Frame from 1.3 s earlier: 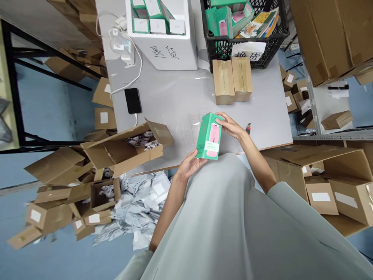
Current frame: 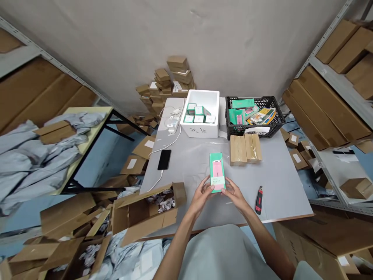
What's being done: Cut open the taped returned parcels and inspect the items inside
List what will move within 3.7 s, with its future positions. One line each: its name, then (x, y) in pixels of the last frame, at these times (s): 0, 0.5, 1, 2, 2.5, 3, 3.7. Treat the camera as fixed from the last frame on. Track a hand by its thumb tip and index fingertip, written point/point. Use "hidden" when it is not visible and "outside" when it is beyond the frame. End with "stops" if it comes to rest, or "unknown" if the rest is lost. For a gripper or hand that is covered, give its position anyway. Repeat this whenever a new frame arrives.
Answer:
green and pink product box: (217, 172) (210, 114) (212, 111) stops
open cardboard box with crumpled paper: (148, 211) (148, 211) (148, 211) (163, 206) (38, 272) (42, 263) (42, 263)
left hand: (214, 185)/(212, 175) (205, 121)/(204, 118) (200, 165)/(205, 163) unknown
right hand: (221, 190)/(222, 177) (210, 122)/(212, 119) (209, 146)/(208, 146) (176, 196)/(180, 197) (30, 254)/(59, 233) outside (171, 241)/(181, 228)

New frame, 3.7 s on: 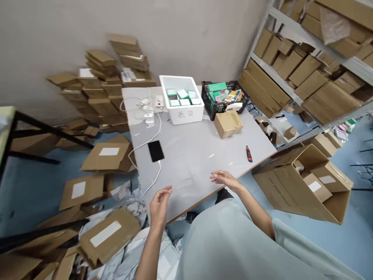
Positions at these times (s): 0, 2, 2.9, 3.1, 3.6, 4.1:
taped cardboard parcel with white labels: (234, 121) (233, 120) (223, 159) (218, 159) (216, 160) (217, 157)
left hand: (171, 190)/(168, 193) (239, 153)/(237, 154) (210, 160)/(207, 159) (206, 159)/(200, 157) (209, 163)/(203, 161) (209, 163)/(208, 167)
right hand: (212, 175)/(211, 175) (233, 130)/(237, 125) (236, 170)/(231, 158) (232, 167)/(224, 155) (229, 167)/(224, 153) (228, 159)/(227, 147)

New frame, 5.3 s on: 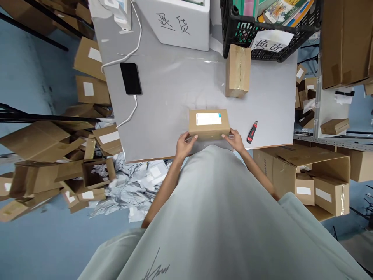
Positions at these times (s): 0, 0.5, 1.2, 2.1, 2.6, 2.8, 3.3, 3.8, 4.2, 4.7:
left hand: (196, 135)/(193, 131) (191, 129)/(191, 128) (205, 129)/(192, 124) (187, 132)/(193, 132) (194, 133)/(192, 128) (199, 137)/(194, 129) (196, 138)/(193, 134) (193, 126)/(191, 129) (196, 130)/(193, 127) (195, 136)/(193, 134)
right hand: (221, 135)/(223, 129) (222, 126)/(225, 133) (222, 124)/(224, 126) (217, 140)/(221, 128) (222, 127)/(225, 135) (220, 133)/(222, 131) (220, 136)/(224, 139) (221, 121)/(228, 131) (219, 130)/(222, 128) (221, 132)/(220, 130)

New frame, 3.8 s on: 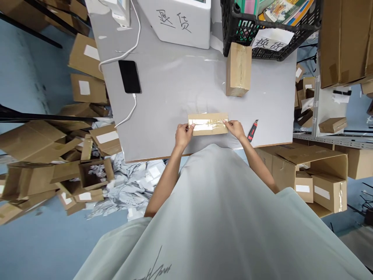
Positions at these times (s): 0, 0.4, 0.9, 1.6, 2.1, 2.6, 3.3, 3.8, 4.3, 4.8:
taped cardboard parcel with white labels: (208, 124) (208, 126) (208, 122) (215, 125) (216, 125) (206, 129) (196, 126) (196, 126) (200, 125) (200, 125)
left hand: (194, 124)/(192, 128) (197, 129)/(193, 126) (196, 134)/(194, 132) (208, 134)/(207, 125) (215, 134)/(210, 126) (190, 132)/(185, 123) (174, 125)/(174, 126) (184, 134)/(176, 128) (217, 96)/(210, 82) (246, 97)/(238, 92)
right hand: (222, 119)/(229, 129) (220, 129)/(223, 126) (222, 131)/(221, 128) (230, 123)/(231, 125) (221, 117)/(222, 109) (218, 131)/(218, 126) (210, 137)/(214, 120) (211, 135)/(210, 131) (226, 86)/(244, 79) (233, 91)/(245, 81)

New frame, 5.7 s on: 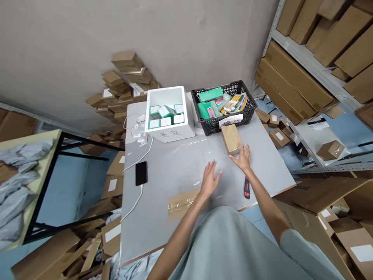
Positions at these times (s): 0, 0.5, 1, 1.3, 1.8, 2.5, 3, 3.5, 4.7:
taped cardboard parcel with white labels: (184, 204) (188, 204) (195, 198) (193, 197) (191, 200) (190, 201) (189, 201) (194, 200) (204, 197)
red and black utility knife: (247, 187) (245, 182) (207, 195) (192, 206) (183, 208) (177, 213) (180, 209) (213, 191) (243, 188)
left hand: (220, 171)/(216, 162) (181, 209)/(165, 203) (201, 205)/(185, 193) (197, 205)/(186, 187) (196, 207)/(188, 187) (197, 208)/(188, 187) (196, 207)/(188, 187) (196, 206)/(188, 188) (221, 204)/(220, 179)
right hand: (230, 157)/(243, 146) (244, 183)/(252, 177) (210, 189)/(212, 188) (198, 203)/(201, 199) (193, 203)/(198, 198) (191, 203)/(195, 199) (189, 202)/(194, 198) (221, 186)/(225, 181) (244, 188)/(241, 184)

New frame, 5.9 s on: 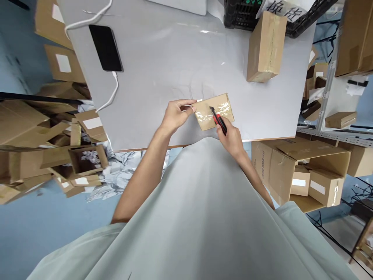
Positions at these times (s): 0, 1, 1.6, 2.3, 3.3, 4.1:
red and black utility knife: (219, 120) (210, 121) (210, 128) (208, 122) (211, 135) (242, 125)
left hand: (200, 108)/(198, 104) (205, 107)/(202, 104) (205, 106)/(202, 104) (204, 106)/(203, 104) (205, 107)/(202, 106) (233, 124)/(234, 108)
right hand: (218, 125)/(215, 115) (213, 125)/(207, 112) (214, 133)/(210, 120) (212, 127)/(207, 115) (216, 146)/(211, 131) (242, 132)/(242, 119)

